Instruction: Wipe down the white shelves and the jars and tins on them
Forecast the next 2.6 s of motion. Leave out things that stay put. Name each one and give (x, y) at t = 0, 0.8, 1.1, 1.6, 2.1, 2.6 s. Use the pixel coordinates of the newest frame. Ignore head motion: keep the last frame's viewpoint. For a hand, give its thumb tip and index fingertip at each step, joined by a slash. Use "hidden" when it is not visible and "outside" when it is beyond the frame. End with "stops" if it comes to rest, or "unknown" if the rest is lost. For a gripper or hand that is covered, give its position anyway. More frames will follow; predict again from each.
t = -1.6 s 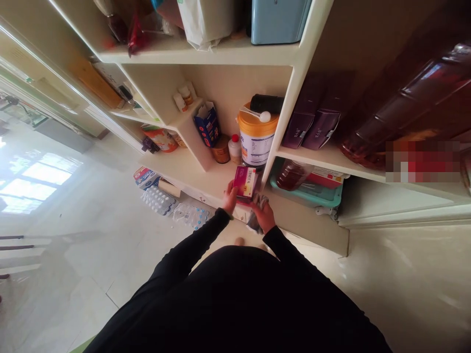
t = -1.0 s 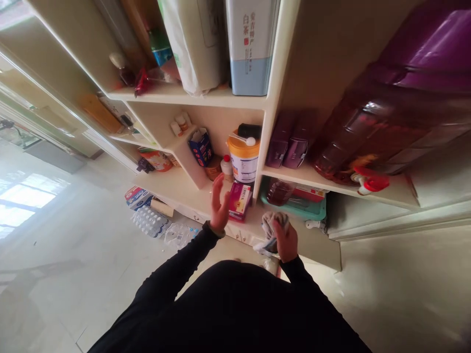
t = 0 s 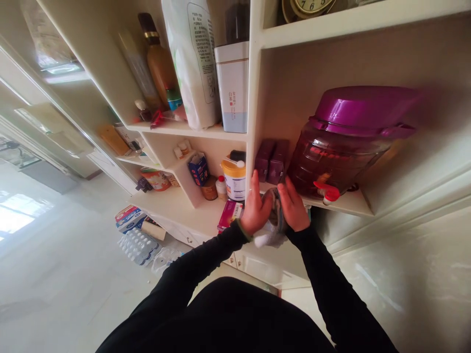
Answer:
grey cleaning cloth: (272, 226) (275, 236) (287, 233) (273, 242) (237, 257) (236, 242)
pair of purple boxes: (271, 161) (272, 175) (268, 179) (267, 185) (221, 219) (224, 212)
left hand: (270, 194)/(257, 170) (268, 204)/(257, 179) (265, 197)/(254, 176) (269, 221)/(245, 188) (223, 245)/(202, 221) (222, 220)/(212, 210)
right hand: (279, 184)/(281, 173) (280, 199)/(280, 185) (292, 201)/(285, 192) (271, 227)/(279, 199) (234, 255)/(233, 229) (230, 232)/(233, 216)

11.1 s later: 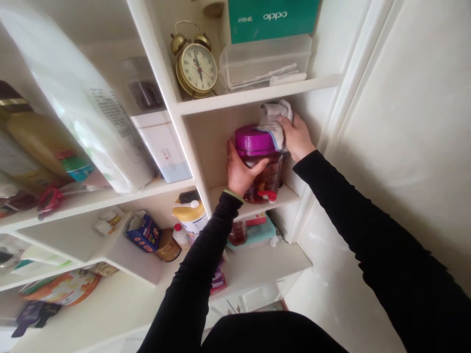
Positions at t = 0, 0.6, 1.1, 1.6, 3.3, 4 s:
grey cleaning cloth: (274, 122) (237, 140) (265, 129) (258, 161) (253, 156) (233, 149)
large jar with purple lid and red tap: (261, 164) (261, 164) (261, 164) (261, 164) (261, 164) (248, 169)
left hand: (267, 159)/(231, 136) (269, 160)/(244, 141) (270, 160)/(231, 136) (263, 158)/(237, 137) (246, 176)/(245, 155) (228, 150)/(236, 146)
right hand: (277, 115)/(277, 114) (240, 142)/(236, 137) (254, 123)/(257, 126) (265, 176)/(254, 163) (271, 134)/(260, 130) (266, 144)/(259, 128)

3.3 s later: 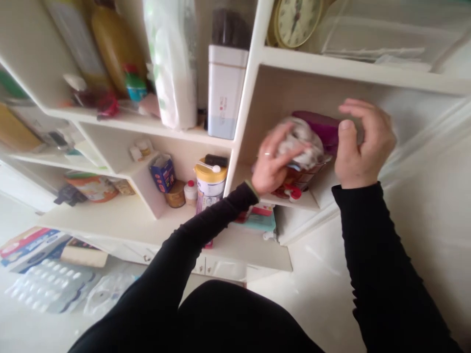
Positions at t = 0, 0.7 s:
grey cleaning cloth: (300, 143) (277, 130)
large jar with purple lid and red tap: (305, 157) (291, 153)
left hand: (281, 160)/(292, 138) (272, 128)/(282, 128)
right hand: (343, 123)/(330, 114) (324, 134)/(325, 114)

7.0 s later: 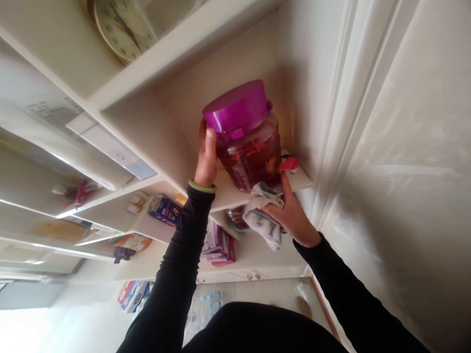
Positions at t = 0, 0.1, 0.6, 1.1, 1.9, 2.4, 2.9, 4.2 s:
grey cleaning cloth: (263, 214) (263, 214) (270, 218) (268, 218) (268, 218) (278, 223) (319, 221) hidden
large jar with purple lid and red tap: (245, 137) (245, 137) (247, 140) (247, 140) (244, 141) (237, 144) (230, 146) (218, 157)
left hand: (217, 122)/(216, 109) (222, 122)/(212, 105) (241, 112)/(194, 85) (249, 102)/(221, 74) (250, 106)/(235, 76) (226, 123)/(223, 87) (217, 141)/(219, 92) (207, 183)/(197, 108)
right hand: (258, 203)/(280, 168) (258, 203)/(280, 169) (256, 205)/(276, 167) (256, 212)/(274, 168) (263, 218)/(279, 171) (272, 207)/(270, 181) (328, 191)/(318, 189) unknown

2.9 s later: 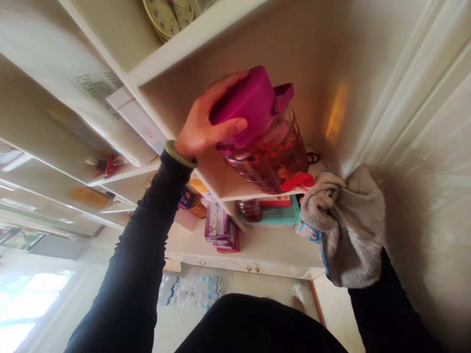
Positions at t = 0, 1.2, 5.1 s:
grey cleaning cloth: (344, 224) hidden (218, 319)
large jar with purple lid and red tap: (260, 133) (250, 142) (161, 285)
left hand: (251, 125)/(257, 73) (236, 167)/(234, 88) (153, 318)/(141, 270)

